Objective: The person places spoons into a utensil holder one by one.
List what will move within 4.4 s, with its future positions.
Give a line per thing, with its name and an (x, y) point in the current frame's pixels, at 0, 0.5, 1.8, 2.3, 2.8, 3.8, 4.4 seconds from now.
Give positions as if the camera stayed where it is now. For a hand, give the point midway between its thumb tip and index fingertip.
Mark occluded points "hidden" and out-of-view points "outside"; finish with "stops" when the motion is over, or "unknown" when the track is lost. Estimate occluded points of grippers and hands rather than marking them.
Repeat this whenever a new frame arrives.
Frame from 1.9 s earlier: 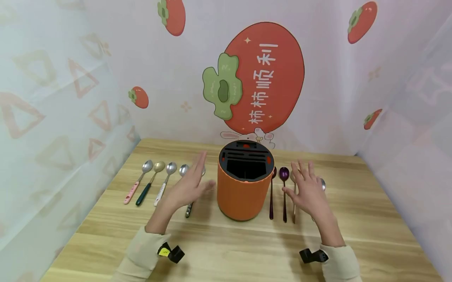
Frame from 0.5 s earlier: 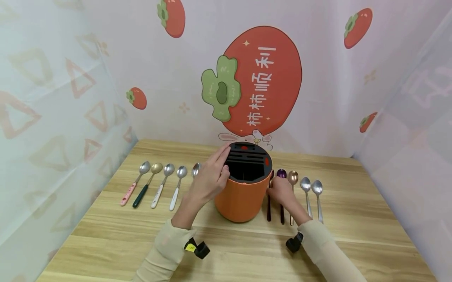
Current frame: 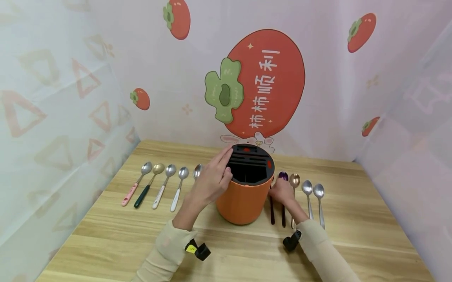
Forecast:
dark purple long spoon: (272, 197) (275, 191) (286, 169) (289, 158) (287, 142) (268, 154) (262, 164)
right hand: (272, 192) (273, 189) (284, 168) (287, 156) (285, 140) (268, 151) (263, 159)

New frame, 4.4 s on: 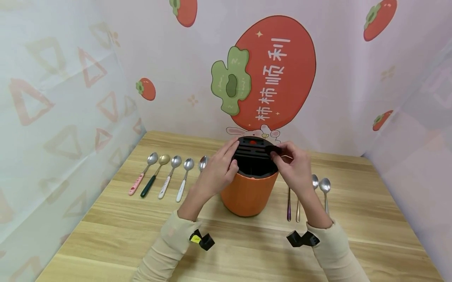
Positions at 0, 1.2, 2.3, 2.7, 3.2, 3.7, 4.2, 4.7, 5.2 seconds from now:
shiny purple long spoon: (289, 195) (289, 195) (289, 192) (289, 193) (291, 190) (295, 181) (299, 172) (302, 165) (303, 154)
right hand: (270, 153) (289, 168) (289, 190) (291, 190) (292, 186) (294, 179) (298, 169) (300, 161) (302, 153)

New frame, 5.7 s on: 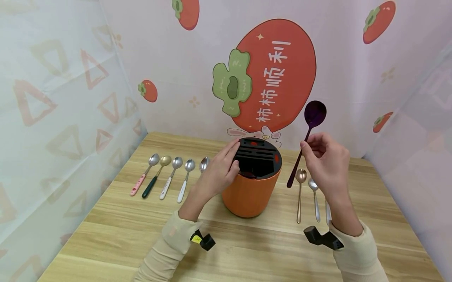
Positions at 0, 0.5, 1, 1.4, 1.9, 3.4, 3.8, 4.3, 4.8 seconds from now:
shiny purple long spoon: (304, 145) (303, 132) (290, 133) (276, 151) (271, 160) hidden hidden hidden hidden
right hand: (302, 144) (302, 132) (288, 132) (276, 147) (273, 155) (280, 168) (295, 169) (299, 177) (301, 184)

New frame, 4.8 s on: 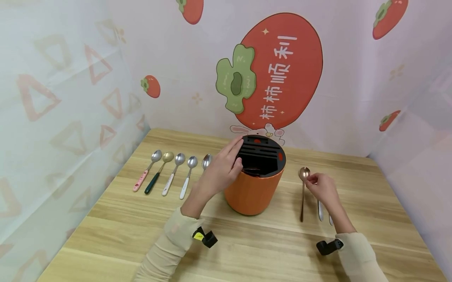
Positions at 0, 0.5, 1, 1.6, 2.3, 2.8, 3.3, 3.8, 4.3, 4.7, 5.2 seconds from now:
rose gold long spoon: (303, 194) (303, 194) (304, 194) (304, 190) (309, 180) (311, 174) (314, 167) (320, 157) (331, 147) (330, 136) (300, 147)
right hand: (305, 183) (304, 191) (305, 191) (303, 186) (308, 173) (310, 166) (312, 159) (313, 149) (313, 138) (309, 130) (290, 136)

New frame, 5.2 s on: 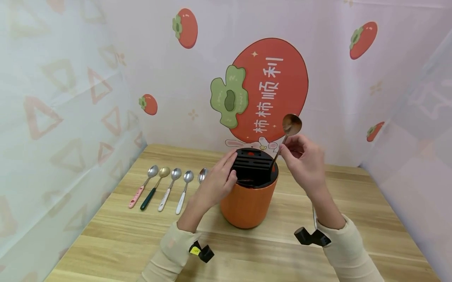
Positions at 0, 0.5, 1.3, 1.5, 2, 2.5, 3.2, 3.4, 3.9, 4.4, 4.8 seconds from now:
rose gold long spoon: (278, 153) (269, 164) hidden hidden hidden hidden hidden hidden hidden hidden hidden
right hand: (280, 147) (266, 163) (258, 175) (259, 179) (290, 172) (306, 184) (314, 203) (315, 209) (315, 209) (316, 206) (312, 202)

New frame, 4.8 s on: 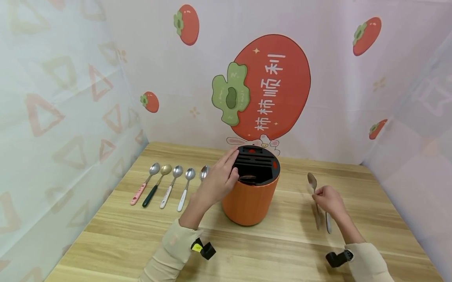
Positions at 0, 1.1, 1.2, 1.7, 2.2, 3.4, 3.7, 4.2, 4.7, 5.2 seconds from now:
all-silver spoon: (316, 200) (306, 180) (305, 179) (295, 172) (284, 160) (268, 164) (265, 167) (260, 174) stops
right hand: (313, 200) (304, 180) (302, 178) (292, 172) (282, 161) (266, 165) (264, 168) (261, 175) (275, 171) (287, 176)

